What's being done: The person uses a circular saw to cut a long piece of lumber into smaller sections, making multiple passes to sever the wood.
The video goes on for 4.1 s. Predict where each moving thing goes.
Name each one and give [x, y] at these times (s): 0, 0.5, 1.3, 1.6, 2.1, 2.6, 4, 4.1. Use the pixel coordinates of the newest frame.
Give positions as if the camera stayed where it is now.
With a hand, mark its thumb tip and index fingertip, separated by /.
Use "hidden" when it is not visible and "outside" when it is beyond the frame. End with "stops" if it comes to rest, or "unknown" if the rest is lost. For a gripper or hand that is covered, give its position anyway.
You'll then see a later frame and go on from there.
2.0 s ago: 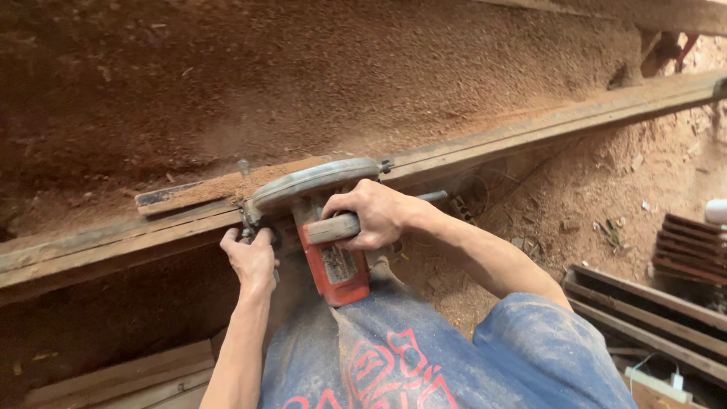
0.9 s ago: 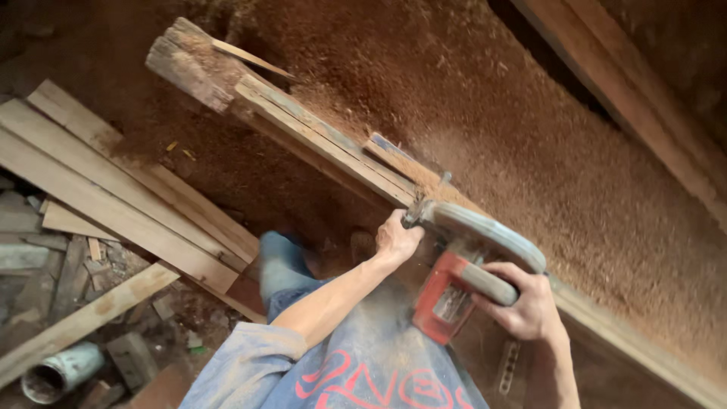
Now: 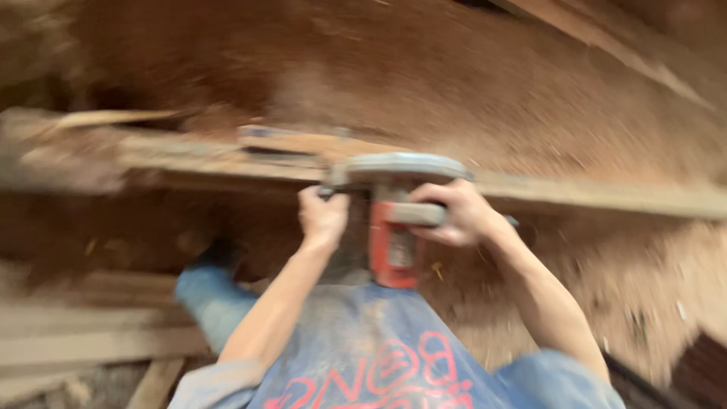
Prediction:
red and grey circular saw: [398, 204] [359, 198] [323, 191] [290, 186] [234, 182] [184, 189] [363, 176] [427, 193]
left hand: [340, 195]/[324, 189] [302, 193]/[285, 183] [274, 183]/[249, 178] [245, 180]/[224, 175] [190, 175]/[183, 173] [137, 182]/[123, 178] [335, 145]/[332, 144] [376, 148]/[373, 146]
right hand: [415, 229]/[410, 206] [370, 226]/[366, 200] [329, 219]/[322, 192] [289, 215]/[286, 188] [216, 209]/[210, 181] [156, 221]/[154, 189] [387, 252]/[379, 216] [457, 263]/[448, 232]

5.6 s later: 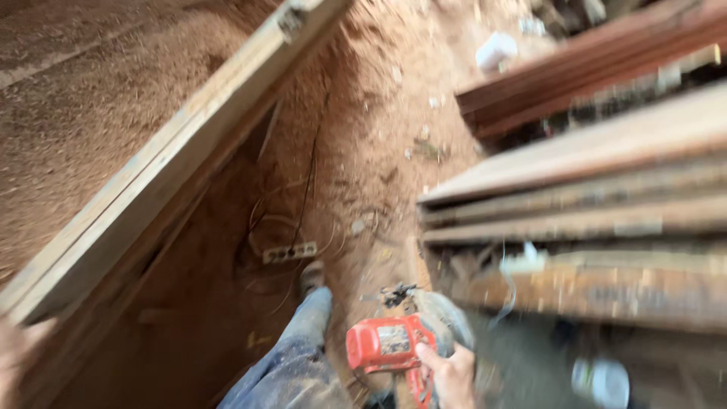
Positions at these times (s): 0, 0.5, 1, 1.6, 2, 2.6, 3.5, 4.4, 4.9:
red and grey circular saw: [415, 339] [441, 174] [472, 65] outside outside outside outside outside outside
right hand: [420, 347]/[421, 338] [450, 178]/[444, 161] [476, 68]/[475, 64] outside outside outside outside outside outside

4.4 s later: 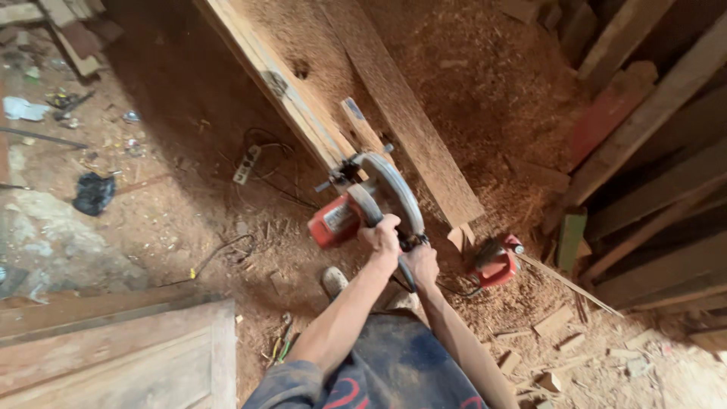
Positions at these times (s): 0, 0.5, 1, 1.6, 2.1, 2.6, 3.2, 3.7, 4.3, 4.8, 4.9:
left hand: [394, 215]/[390, 223] [381, 197]/[375, 206] [383, 196]/[378, 204] [385, 197]/[380, 205] [385, 196]/[382, 205] [383, 198]/[380, 204] [385, 207]/[381, 215] [387, 211]/[376, 201] [391, 224]/[373, 210] stops
right hand: [393, 247]/[417, 246] [390, 246]/[415, 238] [400, 249]/[412, 217] [400, 251]/[409, 215] [405, 249]/[417, 229] [419, 238]/[430, 242] [419, 231]/[424, 232] [413, 180]/[419, 168] [414, 183]/[422, 175] [424, 230]/[419, 239] [423, 231]/[420, 243]

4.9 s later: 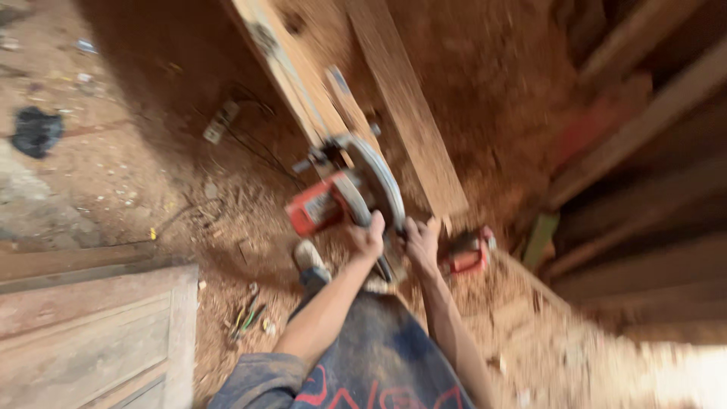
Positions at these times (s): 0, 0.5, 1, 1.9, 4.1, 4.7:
red and grey circular saw: [350, 190] [347, 188] [348, 190] [349, 190] [471, 319] [426, 336]
left hand: [378, 212]/[353, 196] [378, 212]/[340, 189] [378, 211]/[341, 188] [382, 215]/[342, 190] [400, 193]/[360, 188] [396, 279]/[373, 244]
right hand: [406, 222]/[401, 234] [401, 213]/[395, 224] [401, 213]/[394, 218] [395, 220]/[399, 219] [470, 337]/[483, 314] [430, 383]/[437, 340]

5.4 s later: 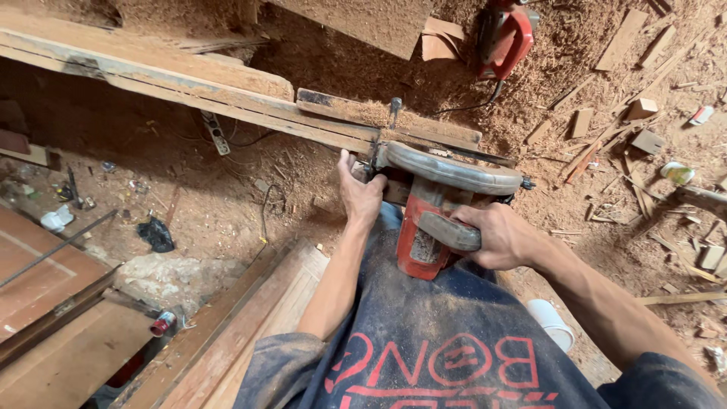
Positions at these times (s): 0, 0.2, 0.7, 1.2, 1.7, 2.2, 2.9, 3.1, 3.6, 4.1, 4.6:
red and grey circular saw: [437, 202] [431, 202] [386, 186] [351, 185] [320, 174] [290, 164] [287, 153] [284, 154] [285, 160] [258, 153] [231, 146]
left hand: [382, 178]/[342, 150] [374, 175]/[343, 150] [335, 162]/[313, 146] [306, 160]/[297, 138] [280, 151]/[257, 127] [250, 141]/[232, 117] [260, 125]/[237, 108] [258, 126]/[226, 107] [254, 131]/[217, 106] [232, 133]/[199, 108] [208, 126]/[184, 103]
right hand: [471, 249]/[452, 223] [464, 247]/[446, 223] [407, 235]/[395, 210] [376, 228]/[363, 206] [332, 220]/[328, 201] [292, 210]/[287, 184] [269, 207]/[268, 165] [267, 193]/[261, 157] [280, 187]/[272, 158] [249, 186]/[240, 158] [218, 178]/[207, 149]

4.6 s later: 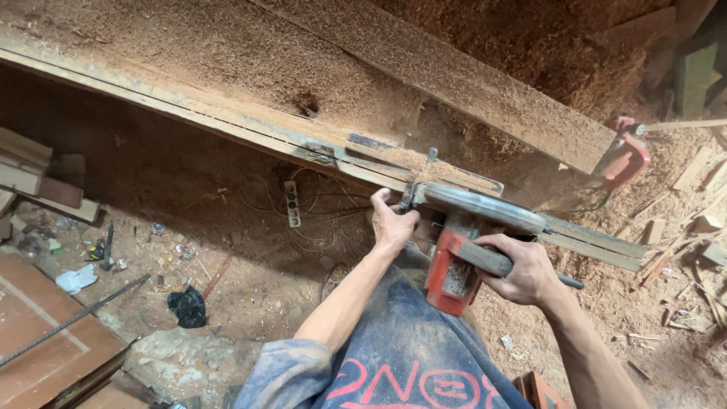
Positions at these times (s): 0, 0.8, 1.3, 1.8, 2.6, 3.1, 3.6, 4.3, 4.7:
red and grey circular saw: [468, 239] [422, 226] [406, 221] [404, 221] [346, 200] [323, 193] [306, 186] [275, 172] [258, 166]
left hand: [414, 214]/[385, 190] [378, 201]/[351, 179] [362, 198]/[334, 174] [360, 198]/[339, 176] [308, 180]/[289, 160] [289, 172]/[278, 154] [274, 164]/[266, 150] [244, 155]/[232, 135] [230, 148]/[231, 134]
right hand: [479, 272]/[476, 243] [429, 255]/[425, 228] [408, 250]/[404, 222] [406, 250]/[402, 223] [342, 230]/[337, 198] [313, 221]/[308, 190] [294, 210]/[291, 184] [259, 195]/[256, 167] [237, 188]/[234, 162]

